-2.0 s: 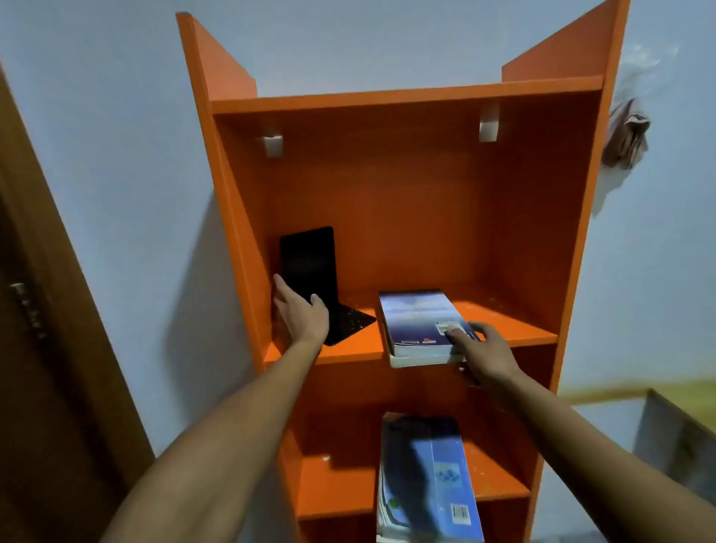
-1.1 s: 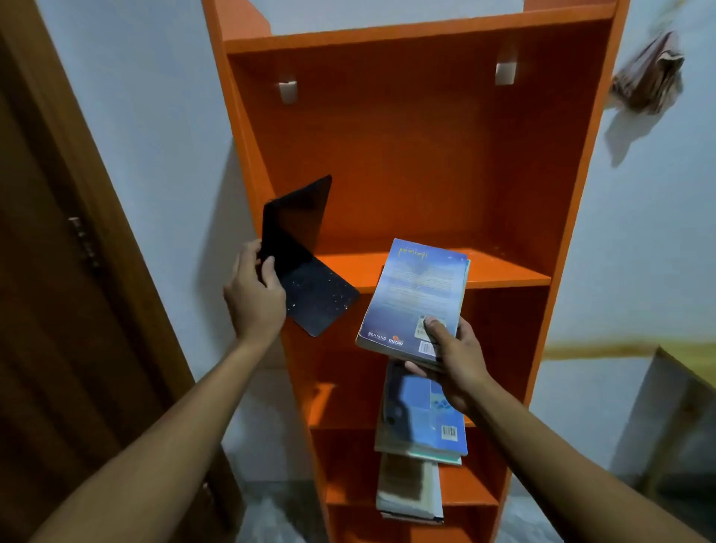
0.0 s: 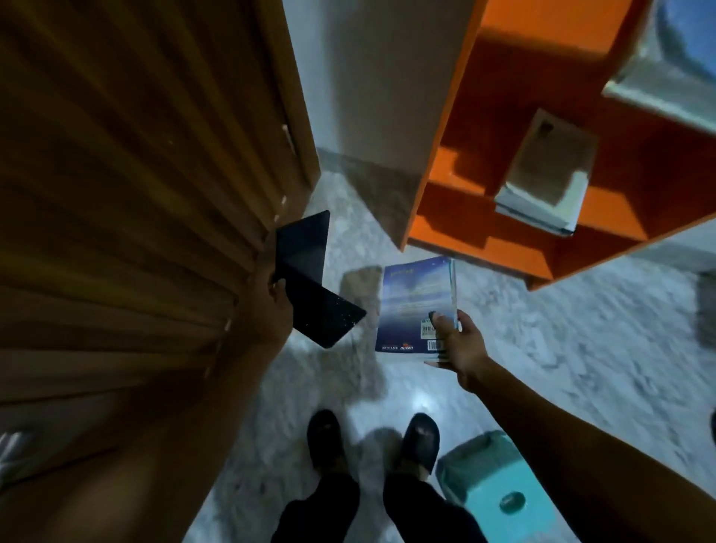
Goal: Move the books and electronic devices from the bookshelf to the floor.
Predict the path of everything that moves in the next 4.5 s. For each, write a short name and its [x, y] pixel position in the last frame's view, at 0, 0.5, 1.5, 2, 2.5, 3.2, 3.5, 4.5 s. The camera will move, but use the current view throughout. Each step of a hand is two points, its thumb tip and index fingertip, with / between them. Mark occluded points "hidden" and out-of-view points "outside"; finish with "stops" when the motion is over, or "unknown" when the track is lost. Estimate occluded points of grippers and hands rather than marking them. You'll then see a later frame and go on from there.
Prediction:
black L-shaped metal bookend: [309, 280] [357, 305] [363, 335] stops
purple-covered book stack: [416, 308] [410, 329] [417, 343] [417, 343] [417, 343] [417, 343] [417, 343] hidden
light blue textbook stack: [675, 56] [675, 56] [675, 56] [675, 56] outside [637, 187] [535, 253] [442, 315]
beige-covered book stack: [547, 172] [547, 172] [547, 172] [547, 172] [544, 187] [501, 227] [432, 284] [400, 343]
left hand: [286, 275]/[277, 260] [340, 305]/[340, 302] [360, 259]/[355, 239] [522, 190]/[499, 156] [525, 206]/[495, 190] [486, 245]/[480, 235] [410, 297]/[411, 291] [391, 345]/[391, 340]
right hand: [435, 314]/[439, 313] [426, 330]/[430, 330] [465, 274]/[468, 270] outside outside [653, 234]/[656, 212] [550, 286]/[553, 269] [454, 328]/[454, 320]

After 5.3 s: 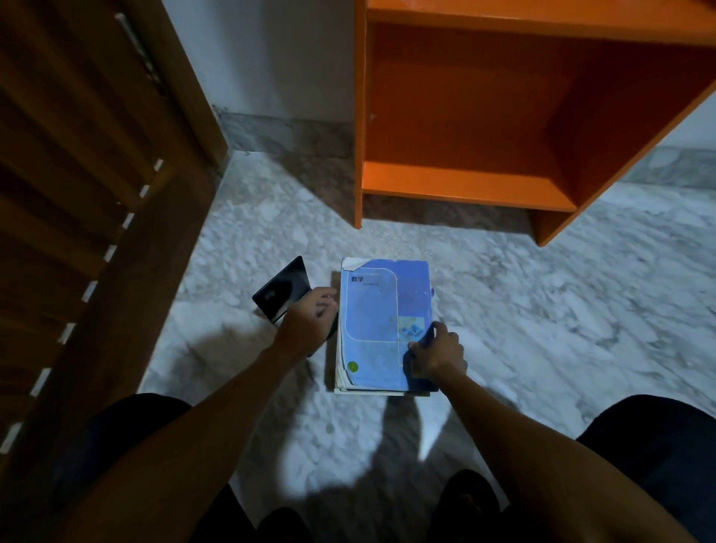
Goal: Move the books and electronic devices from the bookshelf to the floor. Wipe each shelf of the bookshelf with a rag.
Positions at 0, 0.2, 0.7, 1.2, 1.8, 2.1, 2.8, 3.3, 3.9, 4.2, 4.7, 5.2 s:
left hand: [326, 308]/[331, 303] [351, 282]/[351, 272] outside unknown
right hand: [409, 342]/[428, 333] [420, 299]/[437, 283] outside unknown

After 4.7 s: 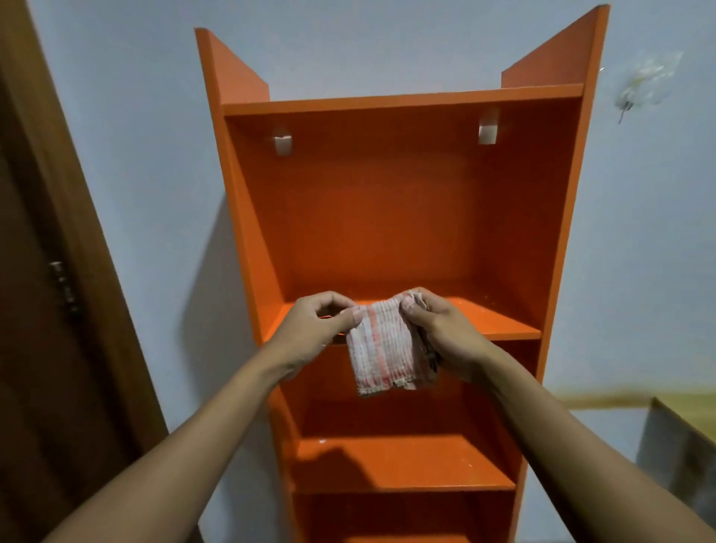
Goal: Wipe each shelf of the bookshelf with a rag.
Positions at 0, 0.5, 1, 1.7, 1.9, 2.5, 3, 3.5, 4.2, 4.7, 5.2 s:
red-striped white rag: [388, 345] [401, 337] [467, 284] [369, 346] [405, 298] [420, 295] [332, 346] [396, 286] [321, 353] [302, 320] [288, 296]
left hand: [361, 312]/[360, 314] [380, 292]/[380, 292] [350, 314]/[356, 308] [333, 328]/[337, 321] [322, 329]/[327, 322] [325, 330]/[327, 321] [310, 334]/[307, 324] [317, 334]/[310, 321] [272, 380]/[259, 341] unknown
right hand: [397, 296]/[390, 309] [412, 318]/[396, 324] [484, 286]/[478, 277] [389, 345]/[360, 330] [417, 312]/[389, 289] [406, 288]/[427, 291] [354, 340]/[325, 330] [392, 289]/[400, 302] [340, 342]/[316, 342] unknown

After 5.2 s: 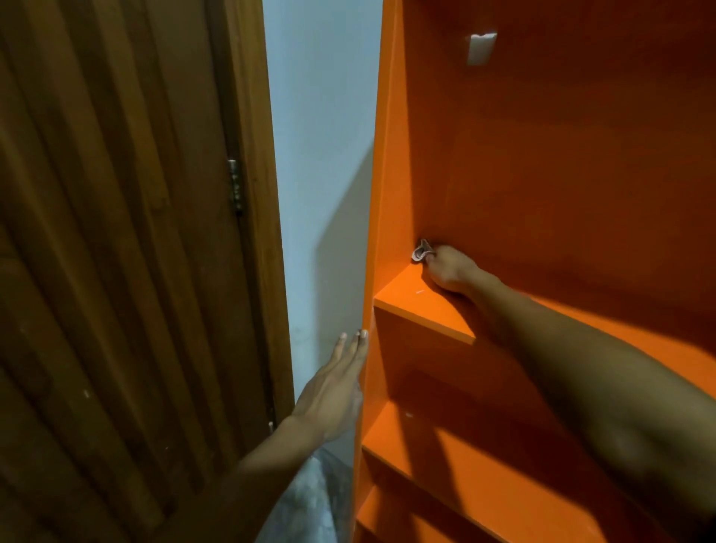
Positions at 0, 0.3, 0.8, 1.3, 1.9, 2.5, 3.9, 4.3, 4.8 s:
red-striped white rag: [422, 252] [400, 274] [391, 300] [561, 370] outside [545, 521] [438, 513] [477, 422] [402, 484]
left hand: [361, 379]/[361, 325] [358, 388]/[365, 332] [363, 400]/[364, 341] [368, 438]/[367, 376] [457, 528]/[454, 481] [429, 492]/[413, 460] [391, 497]/[397, 462] [350, 502]/[362, 449] [351, 484]/[358, 441]
right hand: [433, 255]/[429, 264] [401, 282]/[400, 275] [420, 347]/[403, 329] [596, 434]/[556, 396] outside/[642, 542] [536, 541]/[544, 518] [467, 535]/[435, 499] [470, 417]/[479, 412] [423, 512]/[394, 481]

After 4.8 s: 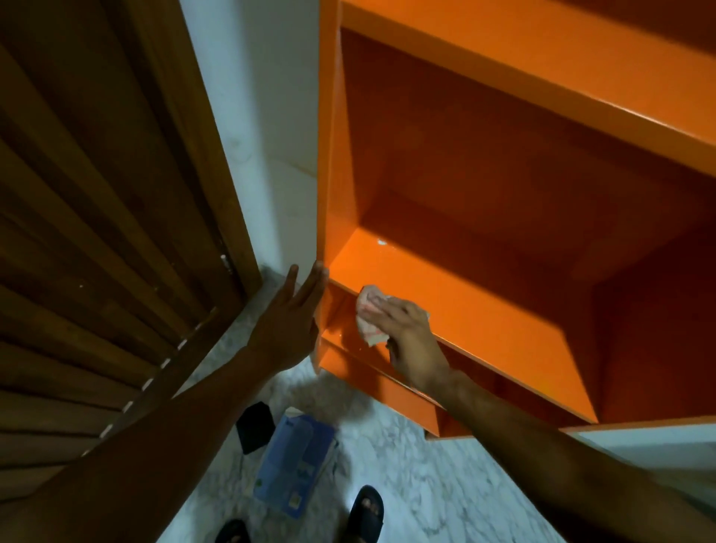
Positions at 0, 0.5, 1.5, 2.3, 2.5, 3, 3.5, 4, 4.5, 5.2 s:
red-striped white rag: [371, 313] [412, 214] [339, 287] [481, 351] [507, 361] [533, 398] [448, 384] [443, 377] [458, 349] [396, 356]
left hand: [313, 317]/[320, 272] [310, 315]/[319, 270] [300, 294]/[314, 270] [386, 393]/[387, 366] [390, 392]/[391, 364] [394, 391]/[396, 366] [396, 386]/[396, 361] [384, 375]/[381, 352] [382, 372]/[380, 351] [345, 357]/[340, 334]
right hand: [394, 338]/[363, 311] [414, 220]/[414, 201] [359, 318]/[345, 302] [480, 367]/[472, 359] [502, 377]/[496, 368] [514, 403]/[519, 400] [446, 390]/[456, 373] [449, 391]/[446, 369] [451, 349]/[452, 345] [407, 363]/[393, 349]

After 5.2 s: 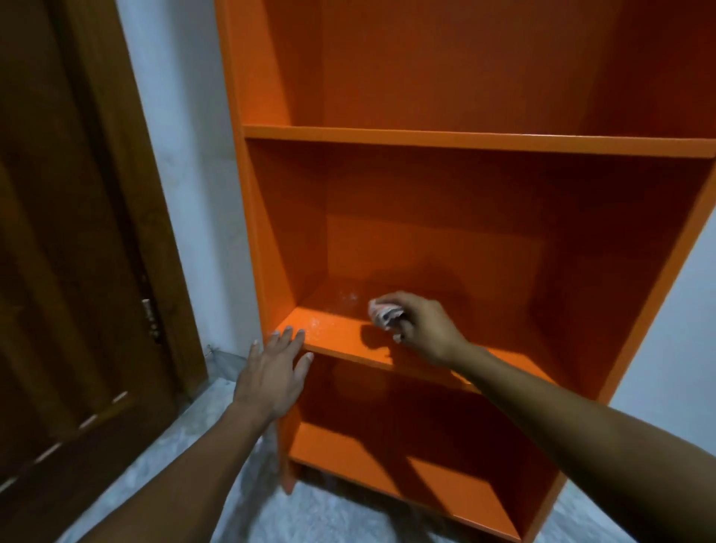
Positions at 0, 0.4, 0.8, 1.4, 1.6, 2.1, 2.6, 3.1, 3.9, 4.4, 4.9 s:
red-striped white rag: [385, 315] [362, 305] [309, 365] [366, 284] [322, 288] [287, 318] [300, 346] [432, 387] [468, 462] [446, 469] [416, 469]
left hand: [309, 351]/[300, 324] [303, 355]/[301, 324] [253, 356]/[252, 316] [270, 354]/[263, 309] [264, 357]/[263, 311] [258, 347]/[262, 304] [262, 345]/[261, 302] [308, 412]/[307, 366] [383, 499]/[384, 463] [358, 487]/[348, 467] [353, 494]/[341, 475]
right hand: [405, 323]/[378, 303] [363, 308]/[365, 313] [338, 366]/[305, 362] [362, 289]/[361, 281] [323, 280]/[322, 286] [289, 330]/[286, 314] [317, 383]/[310, 374] [466, 421]/[443, 411] [481, 482]/[468, 456] [447, 471]/[451, 471] [433, 490]/[414, 462]

